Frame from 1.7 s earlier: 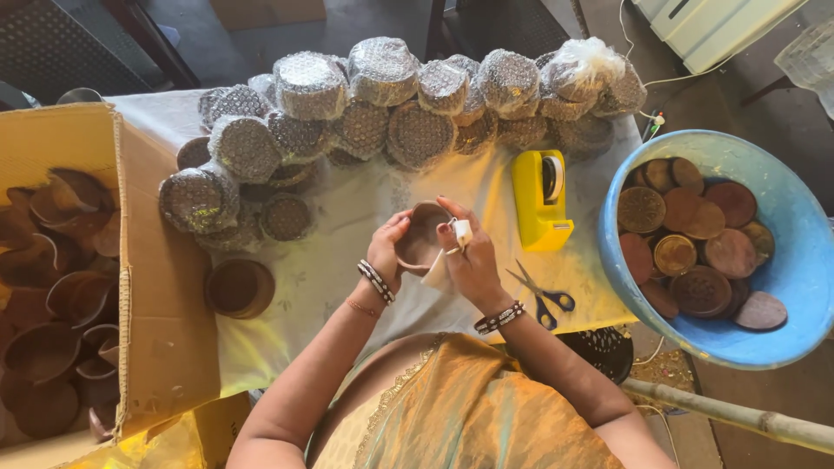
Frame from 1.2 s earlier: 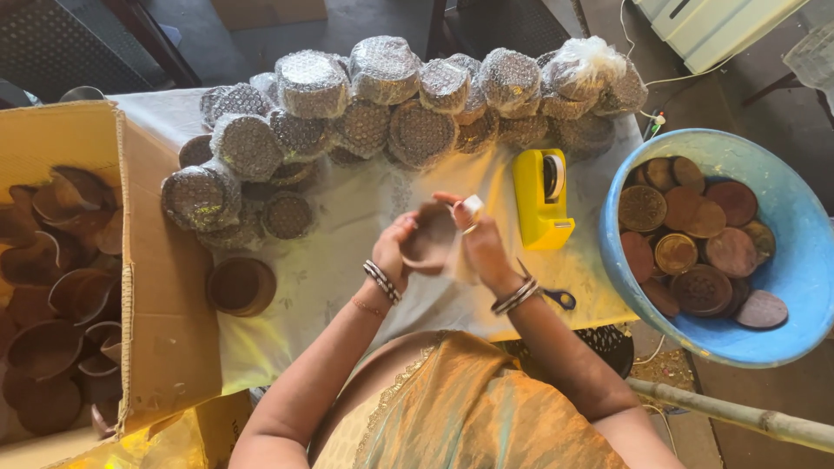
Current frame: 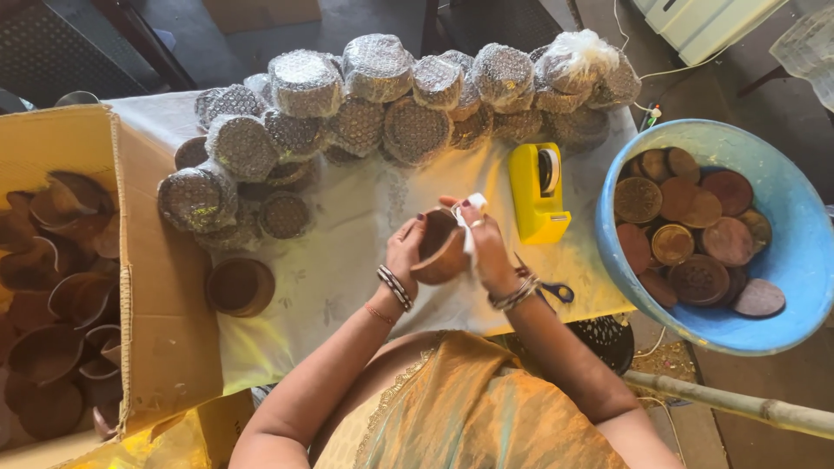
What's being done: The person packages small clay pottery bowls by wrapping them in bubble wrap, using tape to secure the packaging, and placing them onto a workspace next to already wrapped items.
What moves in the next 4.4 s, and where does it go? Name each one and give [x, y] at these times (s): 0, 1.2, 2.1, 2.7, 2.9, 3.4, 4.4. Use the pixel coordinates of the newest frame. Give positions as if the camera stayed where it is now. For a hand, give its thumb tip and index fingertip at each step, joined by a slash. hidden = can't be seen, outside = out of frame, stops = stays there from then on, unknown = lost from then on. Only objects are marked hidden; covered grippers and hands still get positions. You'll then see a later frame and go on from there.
brown clay coaster holder bowl: [439, 246] [461, 265] [427, 238] stops
small white wiping cloth: [469, 219] [470, 211] [463, 260] [474, 263] stops
left hand: [420, 219]/[433, 218] [444, 251]/[456, 233] [432, 272]/[395, 225] [423, 283]/[401, 246] [414, 277]/[400, 247] [412, 272]/[401, 247] [415, 268]/[405, 246]
right hand: [466, 206]/[442, 203] [468, 202]/[447, 214] [459, 280]/[462, 257] [540, 250]/[539, 241] [648, 214]/[645, 206] [680, 177]/[709, 158] [751, 144]/[768, 134]

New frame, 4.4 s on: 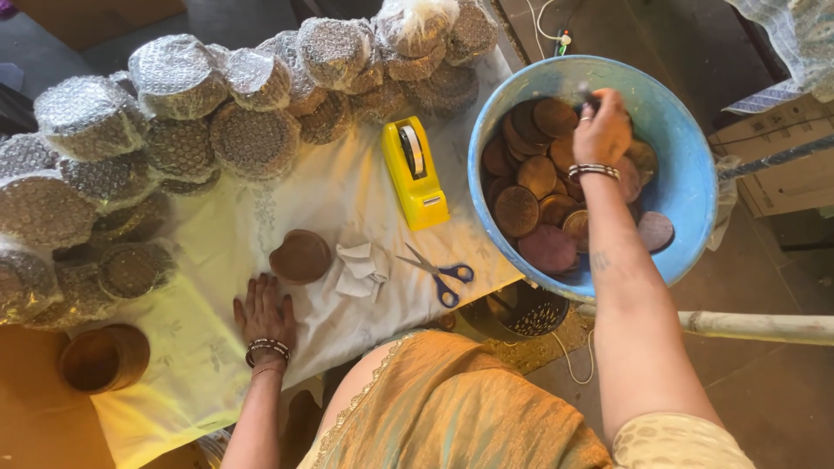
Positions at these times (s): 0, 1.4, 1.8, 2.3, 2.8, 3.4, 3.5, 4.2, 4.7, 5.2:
brown clay coaster holder bowl: [301, 257] [301, 257] [301, 257] [301, 257] [301, 257] [301, 257] [301, 257] [307, 282] stops
dark brown clay coaster: hidden [540, 150] [330, 267] [292, 264] [288, 259] [281, 251] [281, 253] [299, 278] [511, 156] hidden
left hand: [287, 298]/[272, 277] [281, 303]/[266, 281] [288, 308]/[273, 280] [287, 310]/[272, 284] [286, 310]/[270, 283] [285, 307]/[265, 280] [285, 308]/[265, 281] [326, 308]/[284, 263] [322, 311]/[282, 269] [321, 311]/[282, 272]
right hand: [587, 105]/[597, 93] [560, 156]/[566, 150] [349, 266]/[339, 257] [330, 282]/[323, 274] [308, 278]/[285, 265] [298, 267]/[290, 261] [299, 266]/[292, 257] [320, 286]/[311, 277] [520, 175]/[519, 167] [496, 168]/[489, 149]

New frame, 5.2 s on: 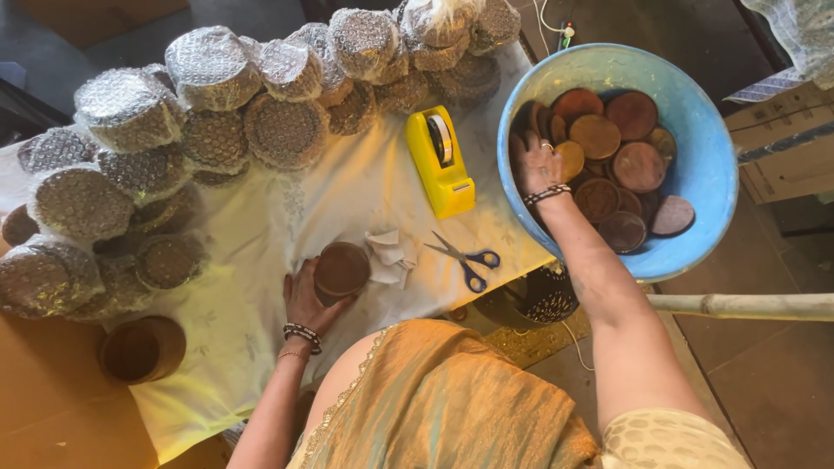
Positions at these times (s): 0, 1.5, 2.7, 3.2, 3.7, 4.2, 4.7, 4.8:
brown clay coaster holder bowl: [341, 271] hidden [365, 273] stops
reddish brown clay coaster: hidden [349, 274] [363, 268] [362, 267] [370, 254] [401, 227] stops
small brown clay coaster: hidden hidden [316, 287] [320, 289] [319, 286] [324, 269] [360, 271] [378, 258]
dark brown clay coaster: hidden [318, 293] [313, 293] [316, 302] [316, 299] [309, 290] [349, 280] [359, 277]
left hand: [355, 297]/[317, 259] [304, 271]/[330, 257] [303, 282]/[313, 277] [295, 285]/[314, 280] [297, 287]/[314, 279] [300, 274]/[306, 264] [352, 279]/[347, 258] [362, 280]/[358, 256]
right hand: [525, 155]/[517, 136] [346, 258]/[343, 251] [367, 266]/[363, 251] [370, 260]/[359, 251] [374, 249]/[373, 237] [407, 225]/[414, 209] [374, 267]/[369, 258] [395, 253]/[390, 244]

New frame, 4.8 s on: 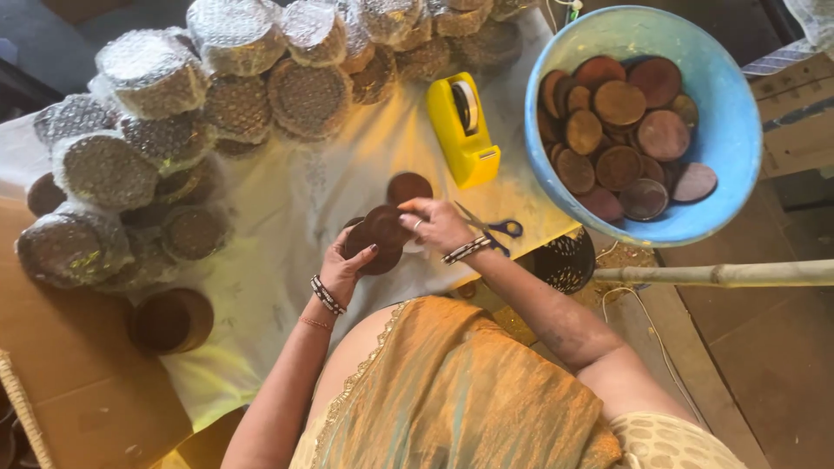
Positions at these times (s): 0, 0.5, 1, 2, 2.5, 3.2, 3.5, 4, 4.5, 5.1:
dark brown clay coaster: [367, 245] [364, 243] [354, 250] [356, 244] [350, 242] [342, 246] [329, 245] [326, 251] [323, 257] [320, 257]
brown clay coaster: hidden hidden hidden [650, 104] [630, 88] [611, 80] [601, 75] [385, 219] [366, 242] [366, 242]
brown clay coaster: hidden hidden hidden hidden hidden [572, 96] [632, 71] [405, 202] [388, 208] [363, 231]
left hand: [371, 247]/[366, 225] [359, 235]/[358, 223] [346, 244]/[345, 234] [348, 236]/[349, 226] [338, 237]/[340, 227] [331, 238]/[333, 230] [319, 238]/[322, 230] [312, 247]/[311, 240] [307, 253]/[306, 247] [304, 253]/[304, 245]
right hand: [404, 220]/[399, 211] [593, 125]/[602, 120] [556, 124]/[580, 72] [664, 93]/[674, 82] [647, 73]/[655, 64] [573, 98]/[594, 86] [625, 70]/[650, 63] [405, 204]/[408, 184] [392, 208]/[396, 197] [376, 227]/[369, 222]

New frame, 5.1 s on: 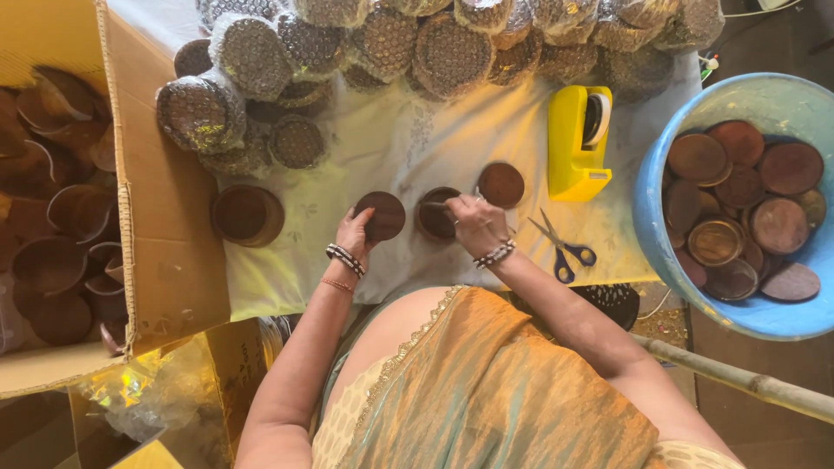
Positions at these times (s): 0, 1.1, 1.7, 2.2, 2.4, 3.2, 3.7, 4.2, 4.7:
dark brown clay coaster: [379, 216] [406, 208] [438, 208] [440, 205] [441, 204] [443, 202] [437, 207] stops
left hand: [370, 207]/[370, 200] [397, 198]/[398, 189] [391, 201]/[392, 190] [421, 223]/[416, 201] [423, 226]/[415, 202] [435, 230]/[435, 200] [401, 217]/[395, 190] [382, 203]/[385, 194] [382, 204]/[385, 195]
right hand: [453, 204]/[448, 198] [460, 227]/[446, 211] [459, 218]/[454, 208] [439, 243]/[434, 219] [450, 237]/[436, 224] [454, 222]/[449, 202] [510, 182]/[507, 170] [645, 178]/[660, 162] [732, 155]/[720, 153]

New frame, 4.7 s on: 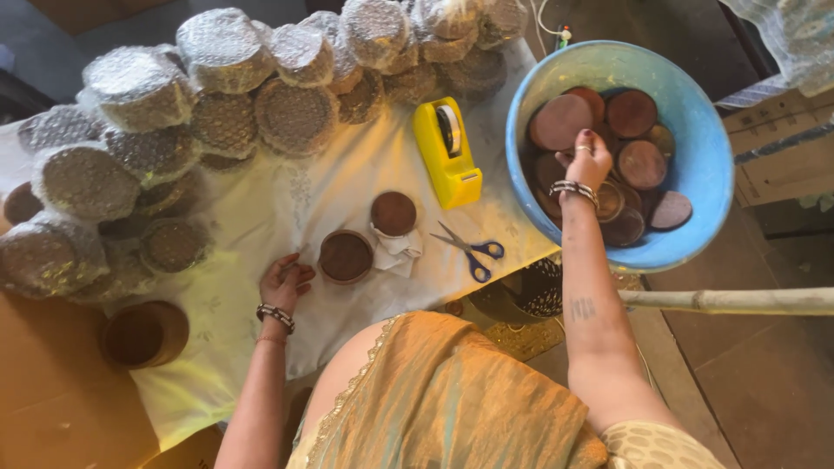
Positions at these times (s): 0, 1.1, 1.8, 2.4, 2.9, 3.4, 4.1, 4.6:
brown clay coaster holder bowl: [345, 258] [351, 256] [339, 260] [322, 248] [316, 259] [306, 265] stops
reddish brown clay coaster: [563, 122] [338, 254] [328, 260] [310, 251] [307, 263] stops
left hand: [296, 266]/[297, 255] [332, 257]/[326, 238] [312, 271]/[304, 256] [189, 311]/[159, 290] [234, 332]/[216, 314] [286, 350]/[258, 332] [286, 347]/[258, 327] [240, 409]/[236, 404]
right hand: [587, 129]/[579, 129] [367, 270]/[351, 256] [346, 290]/[329, 237] [333, 268]/[325, 219] [331, 273]/[324, 225] [360, 287]/[350, 244] [362, 278]/[352, 248] [376, 261]/[367, 230]

